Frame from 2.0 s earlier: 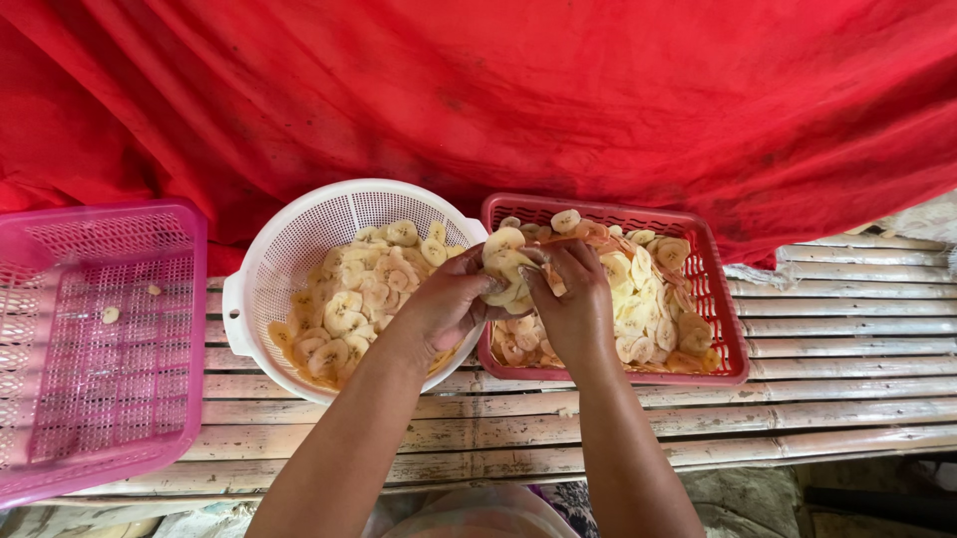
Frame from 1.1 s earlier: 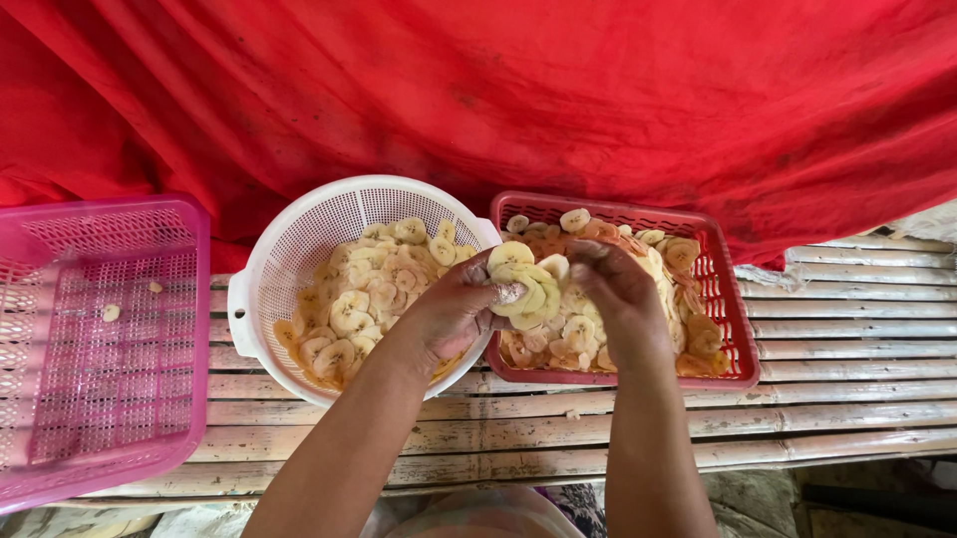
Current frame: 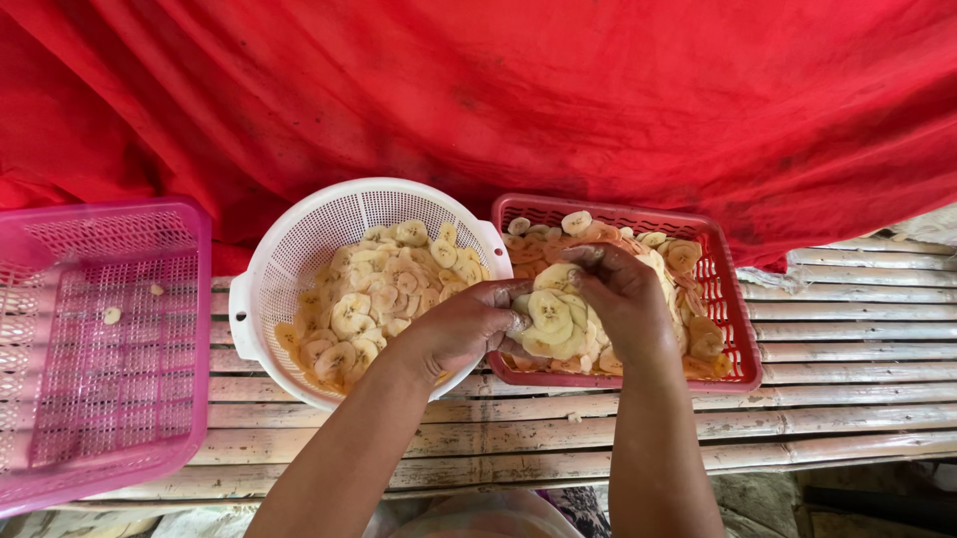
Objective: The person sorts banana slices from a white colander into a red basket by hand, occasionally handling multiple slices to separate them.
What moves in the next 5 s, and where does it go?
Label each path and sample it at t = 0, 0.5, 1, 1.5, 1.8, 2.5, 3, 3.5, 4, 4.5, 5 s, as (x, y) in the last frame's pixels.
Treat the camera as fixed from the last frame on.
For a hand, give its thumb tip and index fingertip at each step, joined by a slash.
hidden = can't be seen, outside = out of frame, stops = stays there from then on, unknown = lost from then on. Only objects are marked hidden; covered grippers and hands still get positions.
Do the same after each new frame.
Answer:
bunch of banana slices: (552, 312) (540, 297) (528, 297) (536, 294) (543, 302) (541, 299) (534, 295) (548, 293) (538, 290) (535, 279) (529, 274)
left hand: (522, 321)/(543, 291) (520, 298)/(539, 277) (530, 288)/(540, 279) (526, 283)/(539, 275) (524, 303)/(539, 278) (515, 316)/(546, 279) (532, 296)/(551, 276) (527, 303)/(535, 267) (529, 295)/(533, 267) (519, 285)/(525, 260) (506, 266)/(525, 257)
right hand: (576, 279)/(566, 253) (613, 262)/(615, 251) (551, 307)/(550, 279) (552, 305)/(562, 270) (576, 287)/(579, 261) (660, 258)/(653, 242) (549, 308)/(543, 285) (659, 259)/(663, 239) (568, 293)/(563, 278) (585, 290)/(585, 272) (551, 294)/(547, 283)

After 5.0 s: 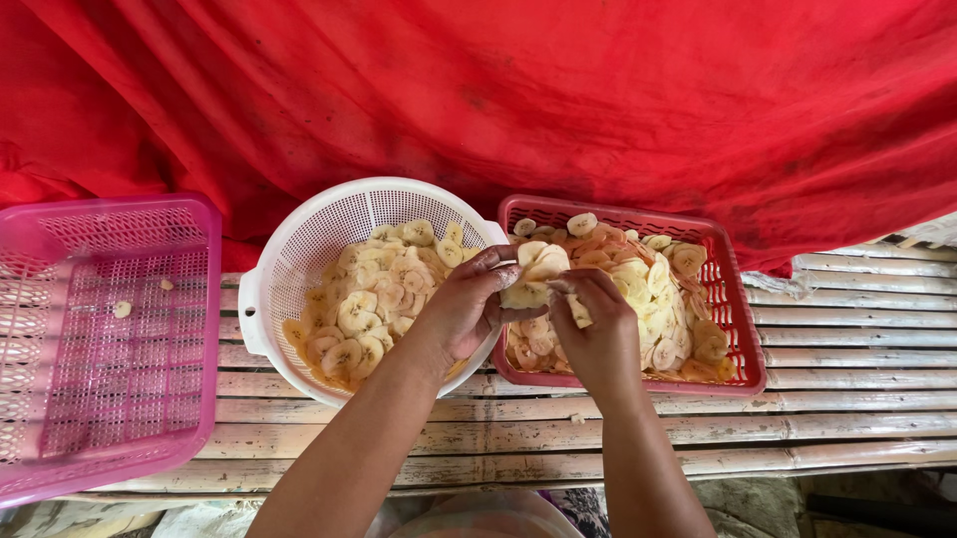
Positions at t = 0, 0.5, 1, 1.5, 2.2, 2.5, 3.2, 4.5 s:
left hand: (512, 266)/(530, 256) (541, 300)/(526, 248) (538, 294)/(535, 240) (531, 289)/(517, 238) (509, 263)/(516, 238) (514, 270)/(514, 243) (519, 273)/(525, 247) (523, 281)/(525, 263)
right hand: (556, 293)/(552, 282) (561, 291)/(559, 273) (583, 273)/(578, 262) (644, 264)/(649, 253) (658, 267)/(659, 256) (584, 284)/(590, 262) (654, 256)/(653, 248) (559, 294)/(561, 257)

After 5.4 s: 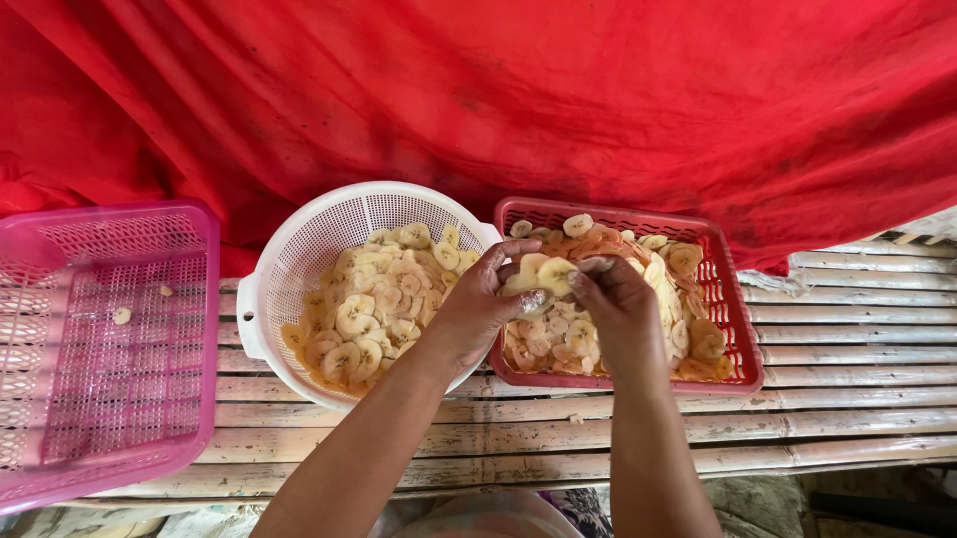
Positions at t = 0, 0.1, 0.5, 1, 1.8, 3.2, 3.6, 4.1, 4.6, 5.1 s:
bunch of banana slices: (538, 276) (535, 276) (535, 277) (533, 277) (543, 283) (524, 301) (527, 294) (535, 282) stops
left hand: (547, 297)/(542, 249) (542, 294)/(537, 246) (535, 297)/(537, 247) (537, 299)/(535, 251) (544, 301)/(546, 258) (548, 310)/(548, 306) (547, 302)/(547, 291) (510, 303)/(534, 240) (524, 297)/(532, 241) (526, 285)/(522, 239)
right hand: (578, 283)/(575, 273) (568, 280)/(568, 266) (568, 284)/(572, 276) (559, 298)/(561, 274) (637, 267)/(636, 247) (610, 254)/(608, 235) (619, 277)/(619, 264) (613, 280)/(613, 269) (549, 299)/(545, 279) (659, 263)/(665, 254)

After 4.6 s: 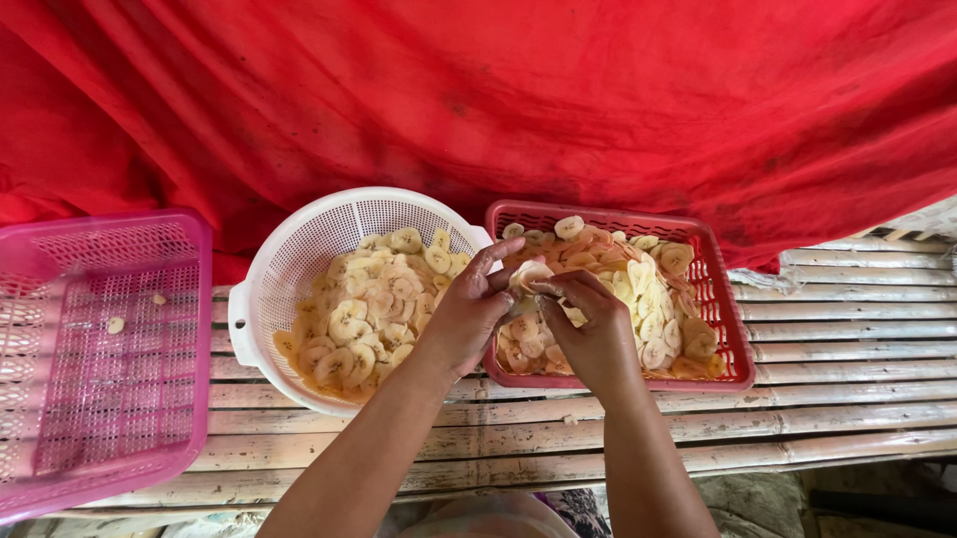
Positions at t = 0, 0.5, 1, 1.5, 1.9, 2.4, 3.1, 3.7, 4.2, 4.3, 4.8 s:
bunch of banana slices: (528, 279) (528, 278) (537, 281) (549, 287) hidden hidden hidden hidden hidden hidden hidden
bunch of banana slices: hidden hidden hidden hidden hidden hidden hidden (401, 264) (399, 261) (397, 261) (441, 246)
left hand: (516, 299)/(524, 243) (518, 287)/(514, 241) (526, 290)/(520, 251) (537, 299)/(531, 259) (547, 307)/(544, 269) (548, 313)/(553, 271) (523, 260)/(527, 232) (397, 286)/(395, 274) (401, 279)/(397, 265) (398, 278)/(395, 263) (428, 258)/(441, 246)
right hand: (541, 300)/(537, 280) (650, 263)/(655, 254) (551, 301)/(551, 274) (575, 287)/(569, 268) (603, 285)/(595, 265) (597, 294)/(591, 275) (595, 275)/(592, 262) (666, 259)/(669, 248) (626, 269)/(624, 255) (611, 273)/(609, 261) (529, 270)/(525, 248)

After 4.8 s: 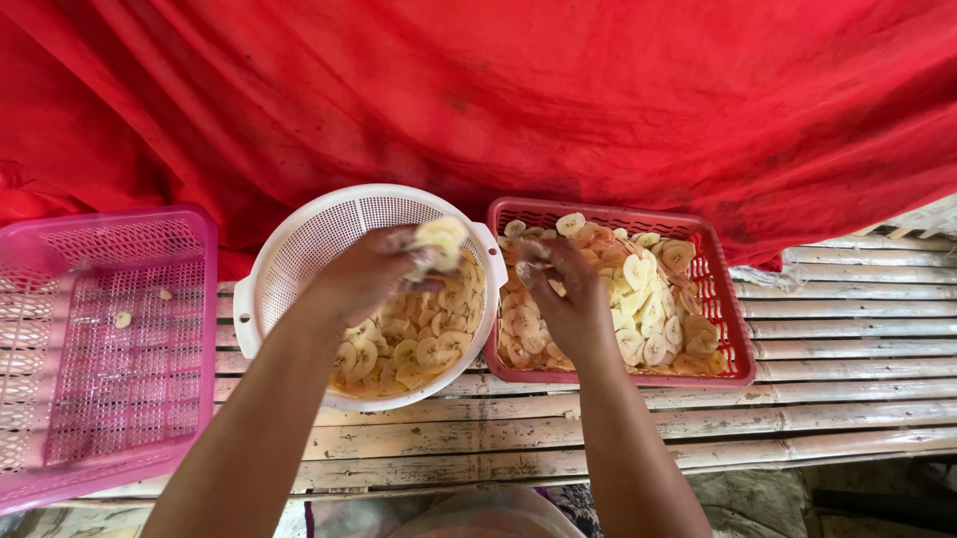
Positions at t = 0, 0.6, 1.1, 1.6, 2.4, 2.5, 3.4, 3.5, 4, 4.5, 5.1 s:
bunch of banana slices: (437, 244) (500, 273) (530, 277) (525, 269) (538, 282) (537, 281) (538, 261) (533, 261) (551, 270) hidden hidden
left hand: (424, 255)/(437, 244) (497, 277)/(502, 259) (525, 280)/(535, 265) (512, 268)/(531, 249) (520, 273)/(539, 264) (521, 270)/(538, 262) (520, 254)/(536, 246) (517, 253)/(534, 242) (549, 275)/(554, 250) (553, 287)/(553, 282) (392, 261)/(369, 264)
right hand: (523, 267)/(520, 246) (582, 265)/(577, 253) (560, 283)/(558, 256) (650, 253)/(660, 235) (561, 283)/(573, 259) (560, 285)/(572, 259) (559, 303)/(567, 286) (602, 291)/(599, 268) (574, 277)/(581, 259) (639, 260)/(643, 253) (667, 269)/(666, 255)

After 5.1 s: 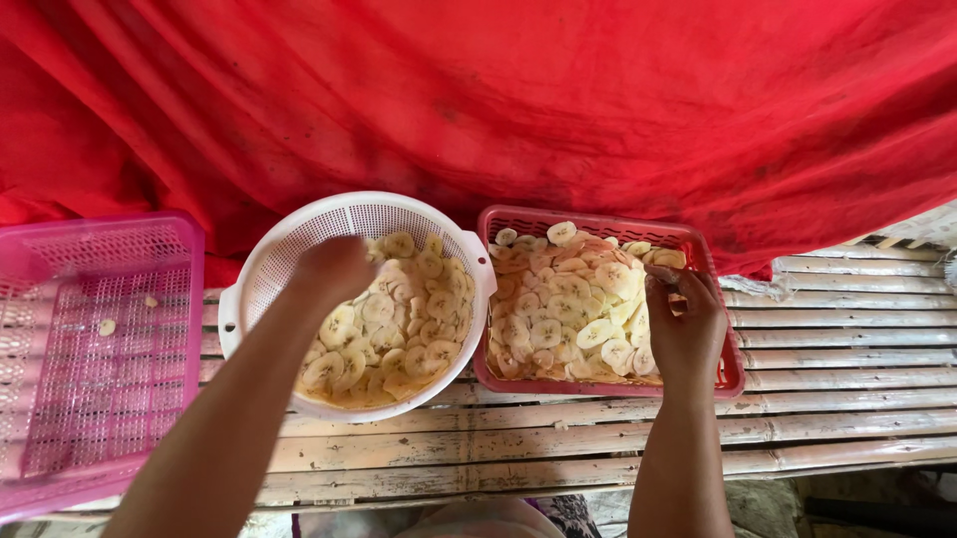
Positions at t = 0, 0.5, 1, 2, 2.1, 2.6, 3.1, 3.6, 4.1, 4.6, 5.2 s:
bunch of banana slices: hidden (390, 293) (371, 292) (474, 247) (471, 249) (477, 258) (480, 259) (491, 268) (488, 270) (508, 288) (517, 312)
left hand: (381, 267)/(358, 271) (395, 315)/(380, 289) (375, 305)/(360, 281) (455, 268)/(460, 233) (452, 265)/(454, 235) (474, 276)/(468, 237) (474, 284)/(460, 237) (492, 290)/(483, 249) (491, 290)/(485, 251) (500, 308)/(503, 264) (506, 315)/(514, 277)
right hand: (652, 276)/(651, 262) (627, 282)/(627, 269) (590, 287)/(583, 273) (483, 296)/(496, 283) (495, 292)/(501, 287) (501, 276)/(510, 248) (537, 285)/(540, 282) (511, 282)/(516, 250) (513, 288)/(516, 271) (619, 262)/(641, 233) (606, 246)/(603, 240)

